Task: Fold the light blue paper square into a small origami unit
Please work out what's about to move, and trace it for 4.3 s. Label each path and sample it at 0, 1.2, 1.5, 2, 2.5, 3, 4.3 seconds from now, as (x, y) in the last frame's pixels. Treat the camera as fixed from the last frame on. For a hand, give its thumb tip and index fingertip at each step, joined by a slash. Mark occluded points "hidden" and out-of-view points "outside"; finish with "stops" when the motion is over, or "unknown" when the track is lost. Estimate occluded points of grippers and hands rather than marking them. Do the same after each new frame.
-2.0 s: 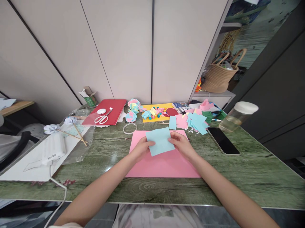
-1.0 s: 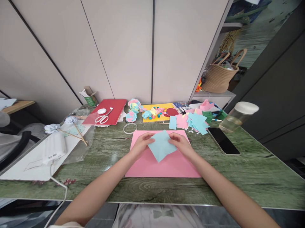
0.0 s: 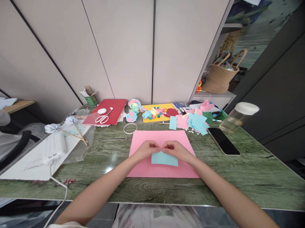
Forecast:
light blue paper square: (164, 158) (166, 157) (164, 160) (159, 151) (160, 153) (159, 159) (163, 167)
left hand: (161, 150)/(161, 150) (159, 148)/(158, 149) (160, 150)/(160, 152) (153, 143)/(153, 144) (151, 137)/(151, 138) (158, 151)/(156, 152) (160, 158)/(161, 159)
right hand: (163, 150)/(163, 152) (166, 149)/(165, 151) (165, 151)/(165, 153) (172, 146)/(172, 148) (173, 147)/(174, 149) (171, 151)/(170, 152) (167, 157)/(167, 159)

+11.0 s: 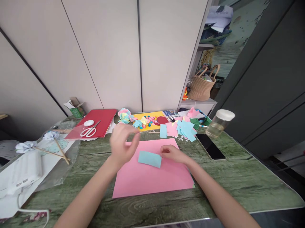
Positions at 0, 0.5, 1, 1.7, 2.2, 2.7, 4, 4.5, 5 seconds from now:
light blue paper square: (150, 159) (152, 154) (153, 148) (154, 149) (153, 153) (154, 160) (160, 160) (160, 164) (154, 158)
left hand: (138, 135)/(139, 131) (151, 148)/(150, 150) (150, 145)/(149, 145) (151, 146)/(150, 147) (150, 148)/(150, 149) (153, 152)/(153, 153) (155, 152)/(154, 152) (156, 155)/(155, 157) (152, 150)/(150, 153)
right hand: (162, 155)/(162, 157) (163, 148)/(163, 150) (165, 142)/(161, 137) (164, 142)/(159, 137) (163, 148)/(157, 144) (158, 153)/(159, 156) (161, 152)/(161, 154) (160, 155)/(160, 156) (165, 151)/(166, 153)

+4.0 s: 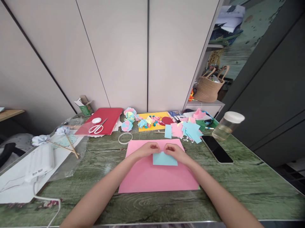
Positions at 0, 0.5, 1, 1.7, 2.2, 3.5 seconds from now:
light blue paper square: (165, 159) (165, 163) (159, 156) (158, 154) (161, 150) (160, 149)
left hand: (160, 151)/(159, 151) (161, 154)/(160, 156) (157, 149)/(155, 151) (156, 147)/(153, 150) (156, 145)/(156, 148) (156, 144)/(155, 146)
right hand: (166, 151)/(166, 153) (165, 154)/(165, 155) (170, 151)/(171, 153) (173, 150)/(175, 152) (172, 140)/(166, 143) (171, 142)/(166, 140)

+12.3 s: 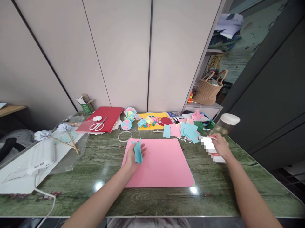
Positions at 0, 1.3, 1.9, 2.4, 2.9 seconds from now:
right hand: (213, 140)/(211, 137) (221, 144)/(217, 144) (224, 144)/(220, 146) (224, 144)/(220, 146) (220, 149)/(221, 143)

